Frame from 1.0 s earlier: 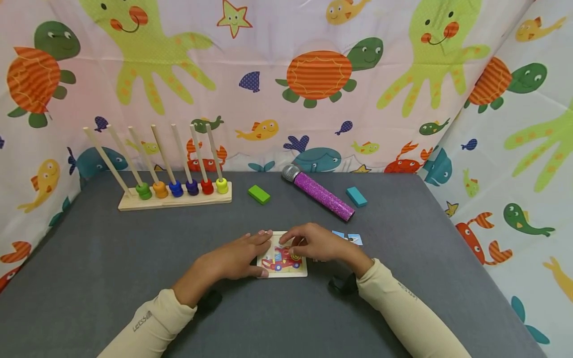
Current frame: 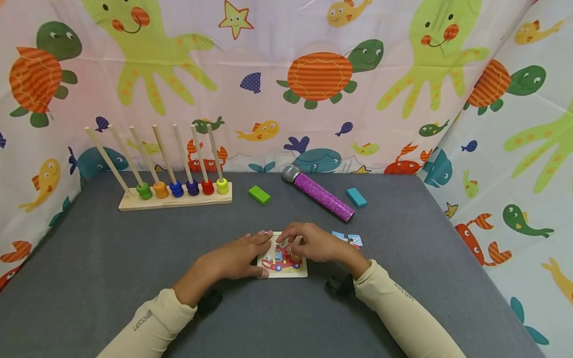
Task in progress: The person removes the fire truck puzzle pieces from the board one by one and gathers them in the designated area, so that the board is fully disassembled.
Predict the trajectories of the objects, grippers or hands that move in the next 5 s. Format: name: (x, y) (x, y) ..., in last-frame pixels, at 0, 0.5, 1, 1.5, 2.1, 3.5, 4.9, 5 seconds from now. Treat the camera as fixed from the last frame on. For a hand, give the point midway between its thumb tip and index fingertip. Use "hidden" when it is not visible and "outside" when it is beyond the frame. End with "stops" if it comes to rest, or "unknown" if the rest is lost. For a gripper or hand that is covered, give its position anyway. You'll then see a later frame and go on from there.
red and blue fire truck center puzzle piece: (282, 253) (283, 252) (281, 253) (289, 251) (304, 250) (339, 254) stops
right hand: (284, 244) (285, 244) (280, 250) (289, 243) (305, 240) (338, 244) stops

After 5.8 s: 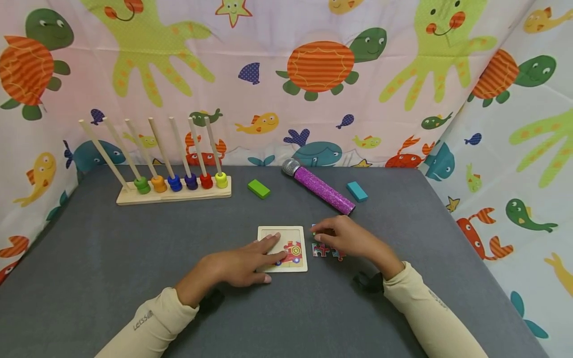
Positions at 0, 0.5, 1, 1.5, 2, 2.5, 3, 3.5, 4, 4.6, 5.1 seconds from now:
red puzzle piece with yellow hose reel: (294, 249) (294, 249) (294, 249) (294, 249) (294, 249) (294, 249) (293, 249) (296, 247) (317, 247) (335, 241) (347, 247)
right hand: (315, 234) (305, 238) (298, 238) (294, 239) (292, 239) (292, 238) (292, 247) (298, 242) (317, 240) (334, 236) (347, 240)

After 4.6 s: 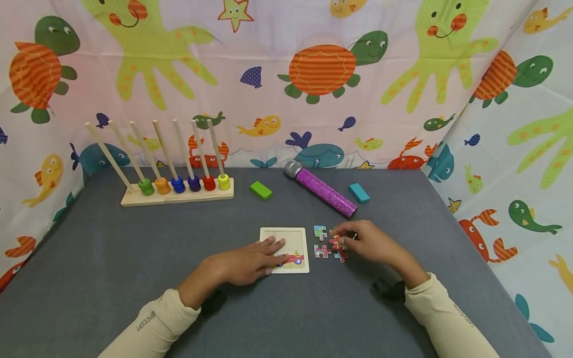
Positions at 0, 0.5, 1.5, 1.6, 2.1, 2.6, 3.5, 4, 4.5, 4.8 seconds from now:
red puzzle piece with yellow hose reel: (337, 243) (349, 248) (358, 252) stops
left hand: (282, 263) (283, 264) (283, 264) (283, 264) (283, 262) (273, 252) stops
right hand: (336, 237) (349, 242) (355, 242) (356, 240) (336, 238) (315, 244) (287, 254) (278, 253) stops

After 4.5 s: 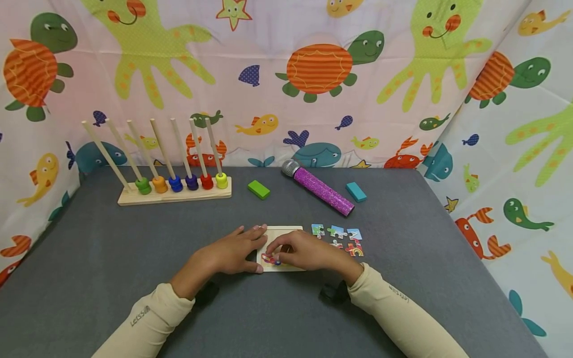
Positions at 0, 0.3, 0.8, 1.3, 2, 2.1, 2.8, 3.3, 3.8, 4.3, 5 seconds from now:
fire truck front bumper puzzle piece: (269, 259) (269, 259) (267, 259) (274, 255) (291, 248) (296, 247) (318, 261) (321, 265) stops
right hand: (274, 255) (273, 252) (266, 255) (275, 251) (290, 240) (296, 239) (316, 253) (318, 257) (316, 246) (303, 243) (287, 251)

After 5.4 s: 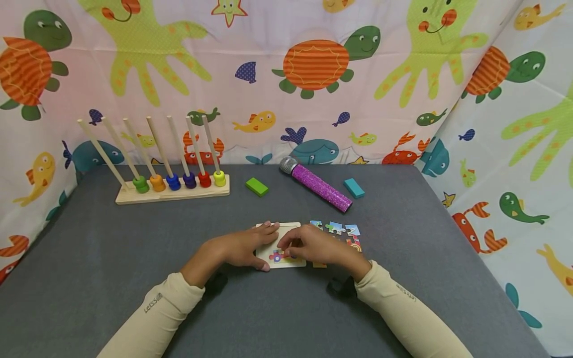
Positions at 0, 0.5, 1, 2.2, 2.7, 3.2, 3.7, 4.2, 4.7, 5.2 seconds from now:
fire truck front wheel puzzle piece: (278, 258) (277, 257) (277, 257) (313, 254) (330, 260) (334, 266) stops
right hand: (284, 250) (280, 251) (281, 253) (315, 247) (332, 253) (336, 260) (337, 250) (309, 249) (297, 248) (291, 245)

